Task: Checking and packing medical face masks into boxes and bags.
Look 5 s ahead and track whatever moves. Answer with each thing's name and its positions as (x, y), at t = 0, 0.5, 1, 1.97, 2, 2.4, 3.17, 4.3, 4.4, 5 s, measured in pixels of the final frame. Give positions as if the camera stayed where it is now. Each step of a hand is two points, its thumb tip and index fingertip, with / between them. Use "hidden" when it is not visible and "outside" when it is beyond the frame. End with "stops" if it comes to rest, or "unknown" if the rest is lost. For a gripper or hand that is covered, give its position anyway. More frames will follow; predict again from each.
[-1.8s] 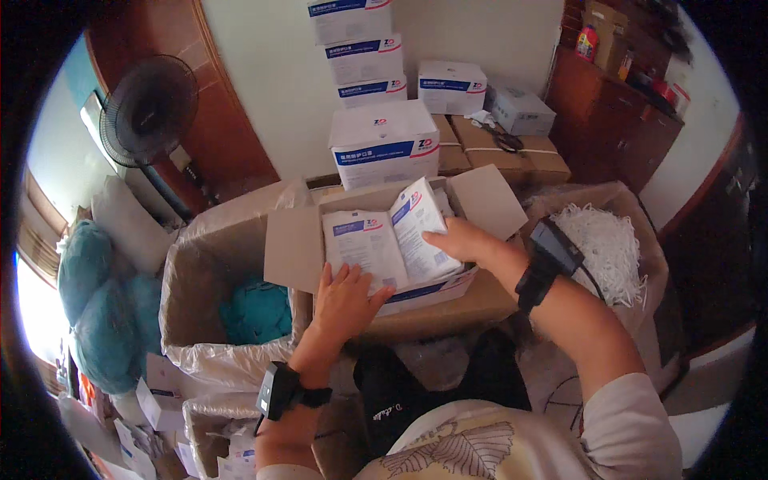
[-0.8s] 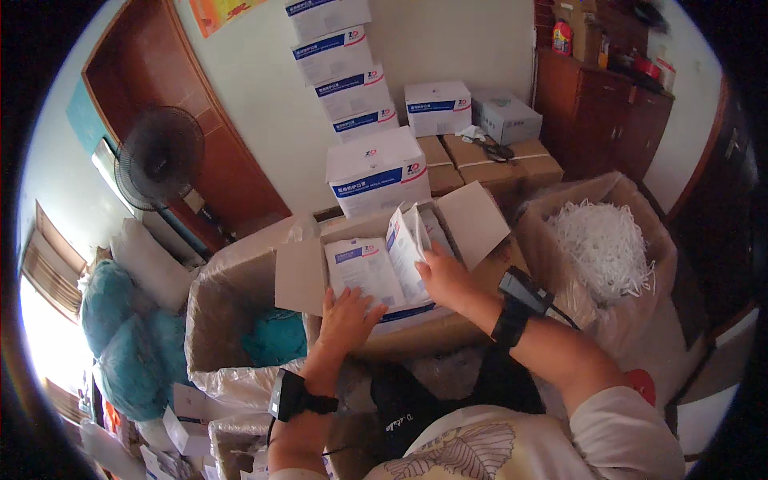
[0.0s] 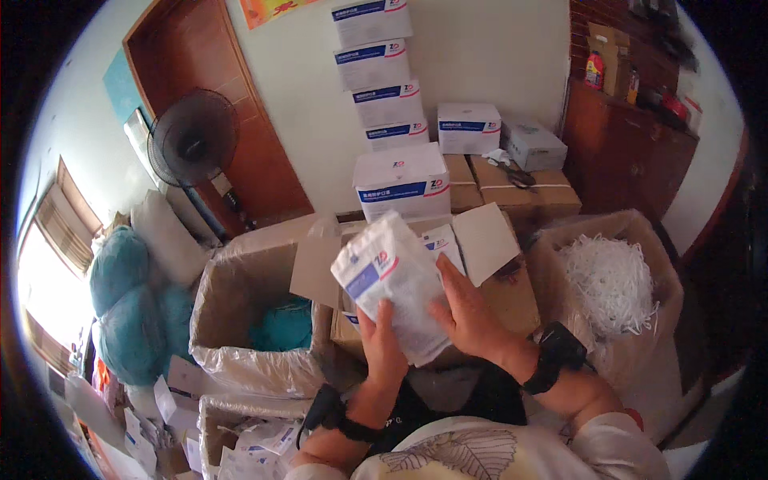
stack of white mask packets: (394, 286) (392, 328) (411, 394) (412, 417) (412, 417) (412, 418) (412, 435) (419, 438) (420, 439) (406, 421)
teal folded face mask: hidden hidden hidden hidden hidden hidden hidden (425, 420) (427, 421) (413, 410)
left hand: (381, 298)/(375, 281) (347, 353)/(332, 335) (371, 389)/(362, 372) (400, 400)/(398, 386) (400, 399)/(398, 386) (406, 398)/(405, 391) (408, 408)/(409, 410) (419, 402)/(419, 410) (420, 401)/(420, 409) (375, 398)/(377, 400)
right hand: (435, 301)/(444, 258) (438, 336)/(441, 305) (444, 380)/(448, 336) (434, 390)/(437, 386) (434, 391)/(436, 387) (428, 387)/(425, 377) (418, 409)/(423, 402) (428, 435)/(437, 429) (431, 439)/(441, 433) (463, 401)/(464, 388)

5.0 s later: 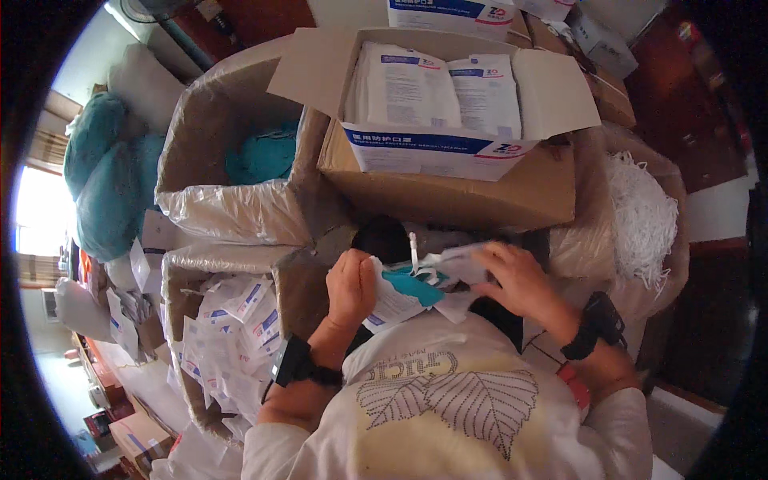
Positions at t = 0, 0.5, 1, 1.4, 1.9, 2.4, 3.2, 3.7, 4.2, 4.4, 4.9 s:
stack of white mask packets: (402, 300) (394, 306) (393, 307) (394, 301) (369, 287) (379, 298) (388, 312) (344, 297) (233, 324) (243, 327) hidden
teal folded face mask: (413, 286) (400, 287) (405, 288) (419, 267) (465, 320) (453, 320) (466, 324) (428, 308) (483, 293) (481, 295) (507, 297)
teal folded face mask: hidden hidden hidden hidden (378, 262) (377, 274) (360, 257) (346, 244) (417, 176) (407, 187) (404, 216)
left hand: (365, 260)/(367, 262) (358, 271)/(361, 271) (380, 266)/(377, 273) (363, 254)/(370, 265) (339, 277)/(340, 275) (365, 290)/(367, 283) (381, 305)/(381, 298) (297, 277)/(300, 278) (250, 353)/(245, 350) (274, 342)/(269, 343) (222, 290)/(209, 272)
right hand: (479, 288)/(483, 270) (409, 301)/(416, 277) (425, 298)/(421, 283) (464, 259)/(456, 239) (417, 270)/(412, 258) (403, 279)/(389, 265) (415, 310)/(414, 306) (403, 240)/(404, 239) (459, 192)/(462, 216) (452, 208)/(460, 231) (458, 234)/(465, 237)

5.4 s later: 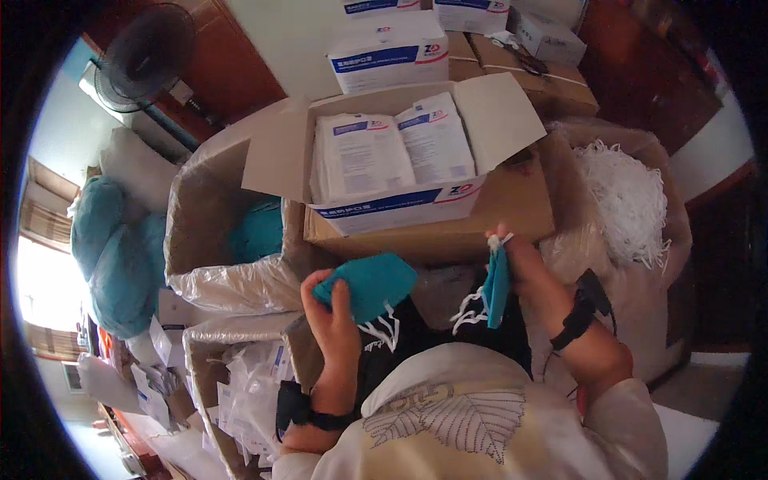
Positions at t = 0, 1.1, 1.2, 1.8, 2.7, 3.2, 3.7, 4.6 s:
teal folded face mask: (496, 286) (365, 335) (361, 336) (341, 339) (398, 338) (409, 332) (402, 325) (396, 304)
teal folded face mask: (370, 286) (388, 273) (387, 275) (351, 274) (407, 305) (366, 280) (342, 264) (380, 303)
left hand: (341, 283)/(332, 273) (358, 313)/(352, 299) (358, 313)/(353, 299) (330, 312)/(322, 298) (378, 314)/(369, 298) (335, 284)/(336, 273) (309, 283)/(308, 271) (370, 317)/(352, 290)
right hand: (498, 225)/(485, 235) (500, 260)/(488, 261) (497, 285)/(488, 277) (459, 326)/(457, 320) (427, 281)/(421, 271) (438, 311)/(420, 290) (433, 304)/(419, 284) (419, 274)/(402, 251)

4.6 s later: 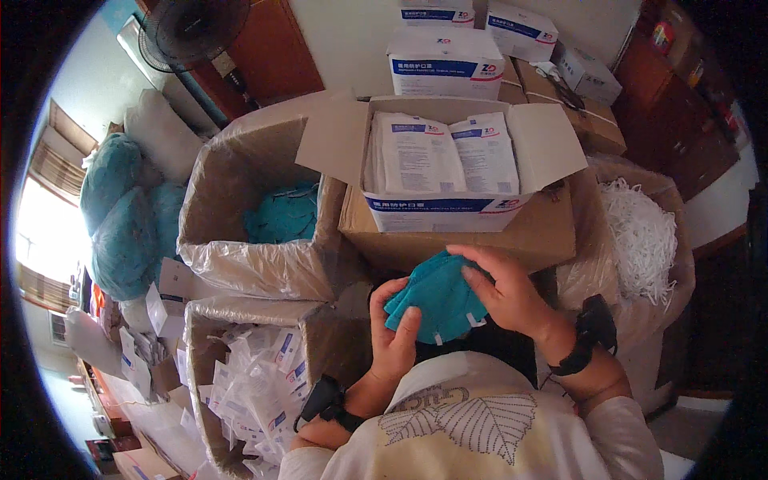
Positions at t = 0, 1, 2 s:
teal folded face mask: (442, 300) (433, 303) (486, 117)
teal folded face mask: (426, 298) (430, 301) (482, 116)
left hand: (414, 311)/(397, 282) (404, 287)/(401, 267) (426, 268)/(433, 249)
right hand: (468, 274)/(456, 250) (446, 289)/(442, 260) (539, 97)/(519, 83)

